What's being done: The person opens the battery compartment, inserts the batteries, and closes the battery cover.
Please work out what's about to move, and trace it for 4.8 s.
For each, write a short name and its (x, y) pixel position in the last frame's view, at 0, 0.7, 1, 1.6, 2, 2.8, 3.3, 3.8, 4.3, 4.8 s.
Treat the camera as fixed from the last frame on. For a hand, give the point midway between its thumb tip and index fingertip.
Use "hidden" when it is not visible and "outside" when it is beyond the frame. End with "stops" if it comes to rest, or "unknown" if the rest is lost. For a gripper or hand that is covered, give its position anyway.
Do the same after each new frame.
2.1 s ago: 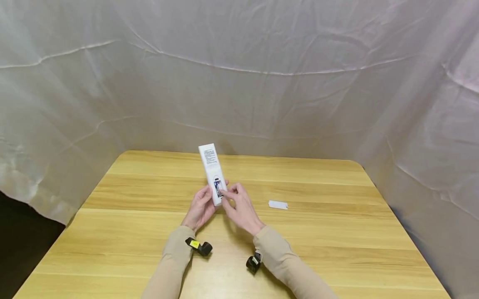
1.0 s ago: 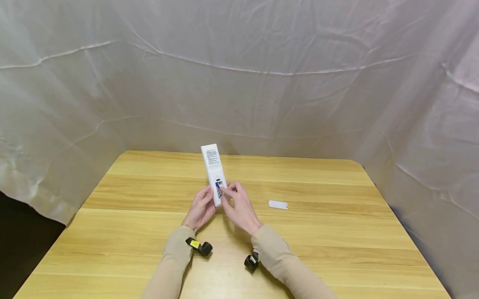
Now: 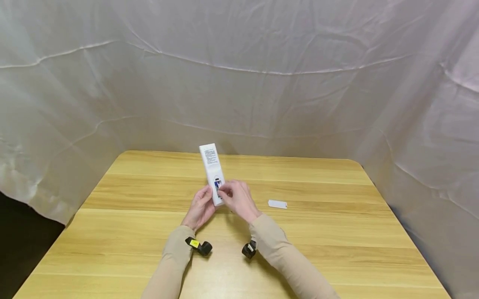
blue battery: (220, 191) (236, 208) (236, 208) (236, 208) (236, 208) (236, 207) (238, 203) (235, 197) (235, 194) (234, 192)
right hand: (221, 192) (233, 193) (235, 193) (237, 200) (237, 209) (236, 207) (236, 199) (238, 195) stops

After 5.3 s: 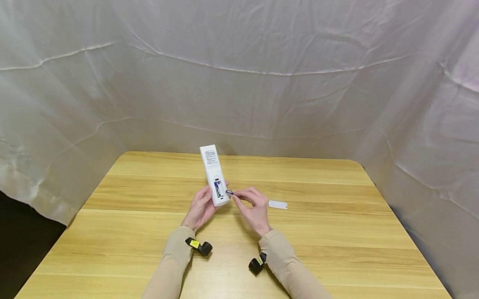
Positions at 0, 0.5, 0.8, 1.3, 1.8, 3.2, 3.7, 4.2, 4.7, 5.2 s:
blue battery: (231, 193) (227, 193) (225, 193) stops
right hand: (236, 197) (231, 197) (228, 197) (226, 197) (225, 198) (223, 194) stops

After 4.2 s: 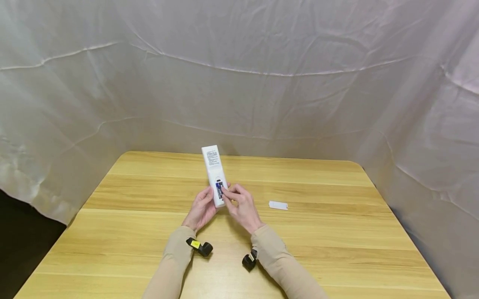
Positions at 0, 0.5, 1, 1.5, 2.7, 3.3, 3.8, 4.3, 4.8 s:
right hand: (224, 194) (225, 193) (225, 193) (225, 193) (244, 195) (267, 197) (283, 204) stops

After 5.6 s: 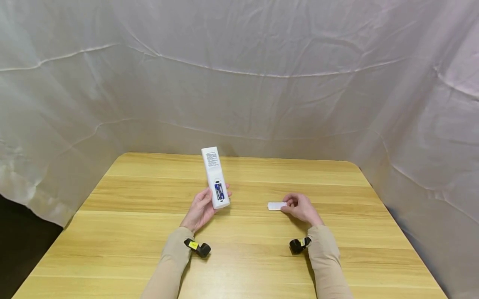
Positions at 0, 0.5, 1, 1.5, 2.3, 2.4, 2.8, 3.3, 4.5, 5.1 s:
white battery cover: (277, 206) (278, 205) (274, 201) (272, 196) (255, 193) (253, 193) (247, 194) (239, 192) (229, 189) (224, 191)
right hand: (284, 207) (284, 204) (280, 201) (277, 193) (260, 186) (258, 188) (252, 188) (243, 185) (230, 183) (225, 185)

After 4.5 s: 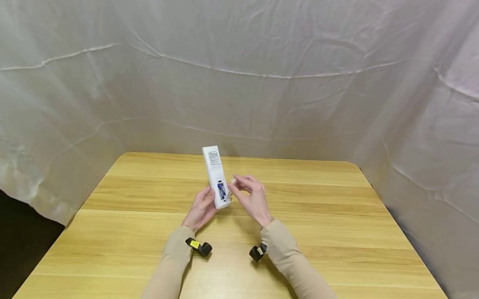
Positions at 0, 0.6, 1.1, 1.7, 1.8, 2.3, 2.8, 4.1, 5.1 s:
white battery cover: (231, 189) (227, 190) (225, 190) (223, 190) stops
right hand: (232, 182) (227, 185) (225, 186) (224, 187) (224, 187) (223, 188) (223, 187) (221, 189) (223, 191)

